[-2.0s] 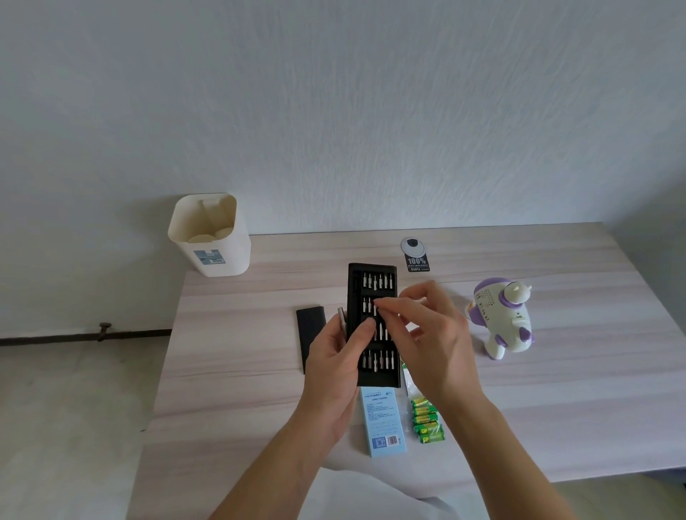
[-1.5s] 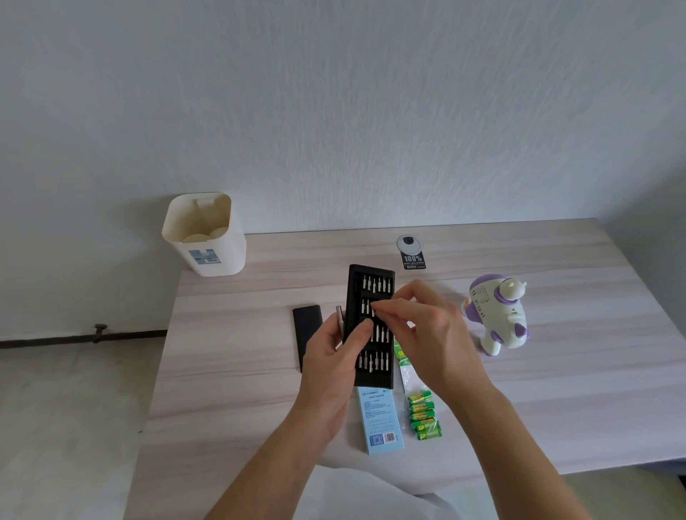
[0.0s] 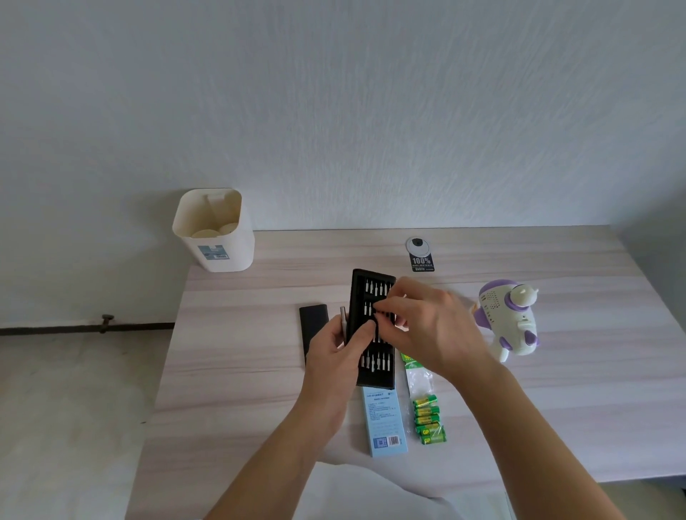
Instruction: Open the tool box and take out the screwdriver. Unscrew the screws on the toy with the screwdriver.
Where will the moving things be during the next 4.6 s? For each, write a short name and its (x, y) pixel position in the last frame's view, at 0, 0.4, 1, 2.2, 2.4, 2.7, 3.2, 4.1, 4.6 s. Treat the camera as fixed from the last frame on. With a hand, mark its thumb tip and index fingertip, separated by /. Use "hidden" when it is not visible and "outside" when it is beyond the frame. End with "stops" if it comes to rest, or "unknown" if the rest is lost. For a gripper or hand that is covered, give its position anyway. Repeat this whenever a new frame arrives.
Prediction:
black screwdriver bit tray: (373, 328) (357, 335) (305, 391) (300, 436) stops
silver screwdriver handle: (344, 321) (329, 331) (280, 394) (292, 375) (324, 340) (391, 311) (404, 305) (388, 328) (423, 375)
small screwdriver bit: (374, 310) (356, 333) (332, 364) (342, 363) (369, 329) (417, 305) (455, 301) (440, 328) hidden
left hand: (370, 324)/(376, 319) (357, 331)/(363, 330) (301, 395)/(308, 388) (299, 378)/(300, 357) (328, 344)/(333, 317) (389, 314)/(392, 303) (426, 303)/(423, 298) (404, 327)/(408, 314) (448, 376)/(451, 368)
right hand: (380, 310)/(378, 310) (368, 302)/(372, 312) (338, 354)/(336, 359) (351, 366)/(344, 363) (378, 338)/(373, 336) (427, 314)/(421, 310) (474, 301)/(459, 301) (448, 332)/(446, 325) (470, 371)/(469, 373)

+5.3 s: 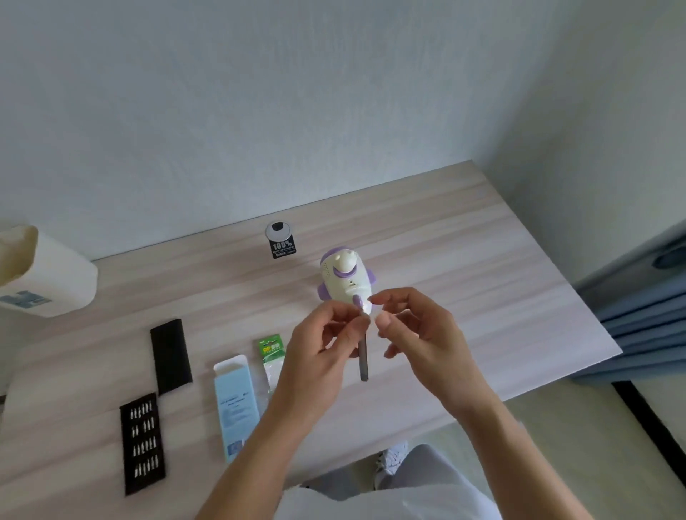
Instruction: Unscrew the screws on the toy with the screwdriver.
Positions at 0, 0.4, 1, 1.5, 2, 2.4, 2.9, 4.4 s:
silver screwdriver handle: (362, 348) (406, 299) (383, 287) (380, 280) (376, 280) (373, 281) (362, 273) (355, 269)
small screwdriver bit: hidden (360, 288) (345, 287) (351, 278) (347, 279) (345, 280) (340, 278) (337, 281)
left hand: (363, 319)/(367, 321) (378, 293)/(378, 296) (357, 288)/(361, 290) (340, 290)/(320, 257) (351, 285)/(341, 252) stops
right hand: (372, 314)/(370, 305) (398, 313)/(399, 296) (369, 291)/(371, 285) (369, 281)/(369, 279) (362, 281)/(363, 280) (360, 282)/(361, 282) (350, 278)/(356, 281) (336, 269)/(361, 278)

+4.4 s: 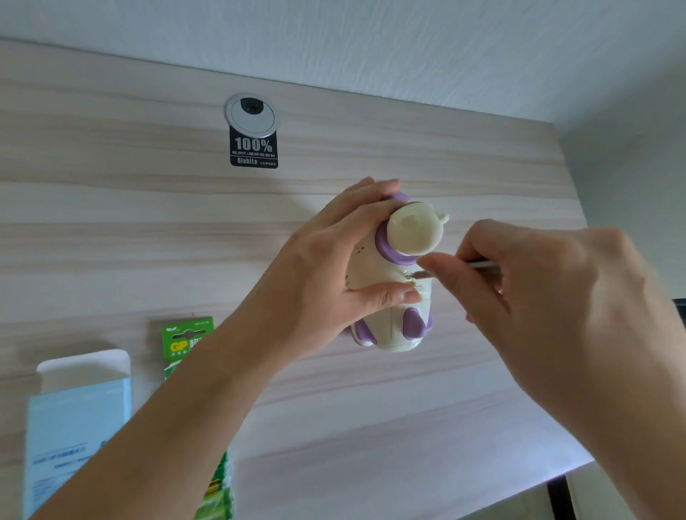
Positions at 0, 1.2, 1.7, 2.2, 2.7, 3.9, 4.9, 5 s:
silver screwdriver handle: (477, 266) (480, 265) (493, 268) (485, 270) (469, 270) (472, 265) (474, 274) (483, 273)
right hand: (431, 253)/(470, 287) (438, 246)/(461, 278) (450, 242)/(464, 266) (447, 250)/(466, 275) (450, 281)/(451, 267) (433, 259)/(459, 265) (436, 267)/(457, 274) (430, 257)/(462, 285)

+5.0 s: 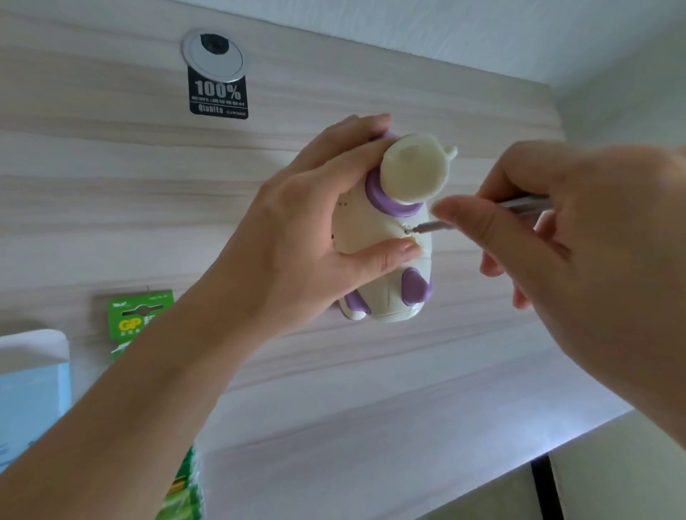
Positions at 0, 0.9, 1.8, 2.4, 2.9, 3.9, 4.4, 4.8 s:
silver screwdriver handle: (504, 209) (506, 209) (490, 199) (514, 190) (521, 188) (516, 190) (509, 197) (523, 208)
small screwdriver bit: (413, 229) (416, 229) (415, 224) (418, 213) (419, 215) (430, 214) (428, 218) (434, 215)
tiny metal screw: (407, 232) (408, 231) (407, 229) (410, 222) (409, 222) (418, 221) (417, 223) (422, 221)
right hand: (437, 188)/(473, 231) (440, 203)/(469, 231) (440, 222)/(449, 213) (447, 178)/(471, 208) (457, 169)/(475, 220) (454, 170)/(473, 213) (464, 182)/(471, 209) (470, 184)/(485, 221)

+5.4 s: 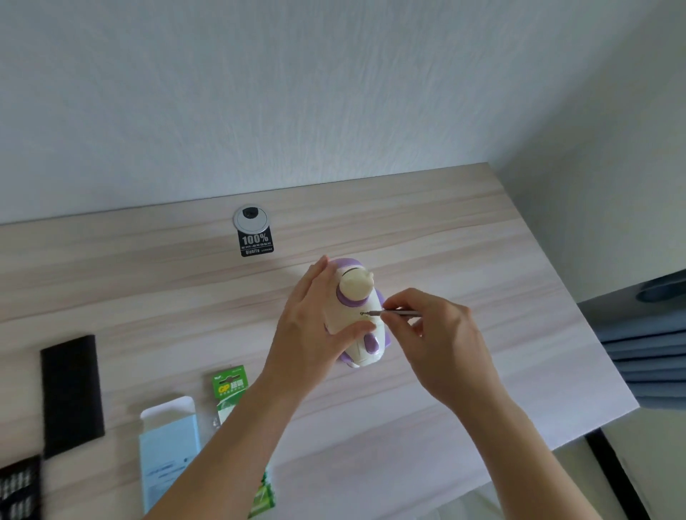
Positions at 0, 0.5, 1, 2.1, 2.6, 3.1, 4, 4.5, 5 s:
silver screwdriver handle: (400, 313) (400, 308) (415, 301) (435, 299) (436, 301) (440, 301) (437, 308) (435, 306) (417, 341)
small screwdriver bit: (366, 313) (362, 312) (378, 309) (395, 299) (396, 301) (400, 300) (400, 305) (414, 294) (407, 326)
tiny metal screw: (361, 313) (358, 313) (367, 309) (364, 308) (360, 309) (360, 309) (369, 304) (314, 346) (315, 379)
left hand: (373, 327)/(350, 268) (364, 328)/(359, 317) (365, 319)/(366, 313) (358, 310)/(360, 313) (353, 311)/(354, 314) (351, 312)/(356, 313) (364, 308)/(367, 311) (311, 356)/(316, 351) (312, 384)/(314, 386)
right hand: (386, 315)/(386, 312) (389, 313)/(387, 312) (398, 304)/(397, 305) (422, 299)/(416, 299) (423, 300)/(417, 300) (427, 300)/(421, 301) (425, 305)/(419, 306) (441, 313)/(430, 305) (420, 348)/(417, 350)

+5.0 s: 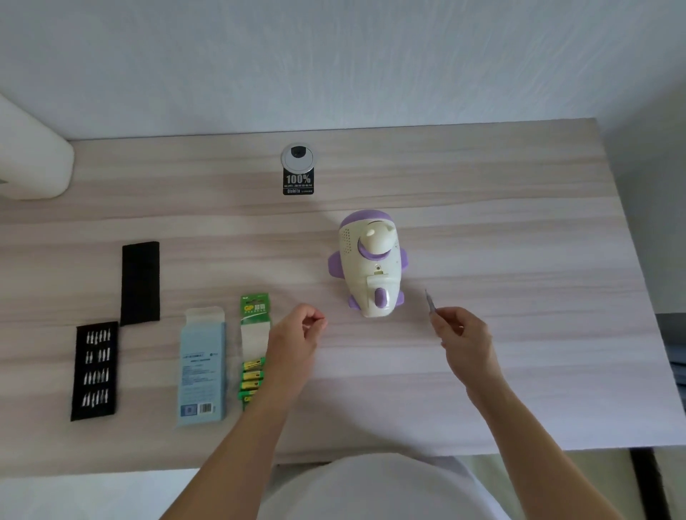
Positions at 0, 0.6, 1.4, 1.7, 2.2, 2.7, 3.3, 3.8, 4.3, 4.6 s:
silver screwdriver handle: (433, 309) (412, 317) (408, 314) (410, 326) (410, 326) (410, 326) hidden hidden hidden hidden
small screwdriver bit: (427, 292) (408, 299) (402, 299) (398, 300) (398, 300) (398, 300) hidden hidden hidden hidden
left hand: (321, 323)/(322, 325) (327, 329)/(325, 330) (301, 330)/(290, 316) (225, 367)/(207, 345) (170, 420)/(146, 398) (193, 440)/(170, 416) (281, 359)/(262, 325) (296, 333)/(278, 296) (308, 328)/(292, 286) (353, 320)/(326, 226)
right hand: (434, 316)/(431, 318) (414, 324)/(417, 324) (414, 323)/(423, 321) (420, 350)/(425, 325) (335, 403)/(336, 374) (319, 408)/(316, 384) (360, 301)/(374, 276) (361, 298)/(369, 272) (359, 292)/(369, 271) (359, 289)/(369, 269)

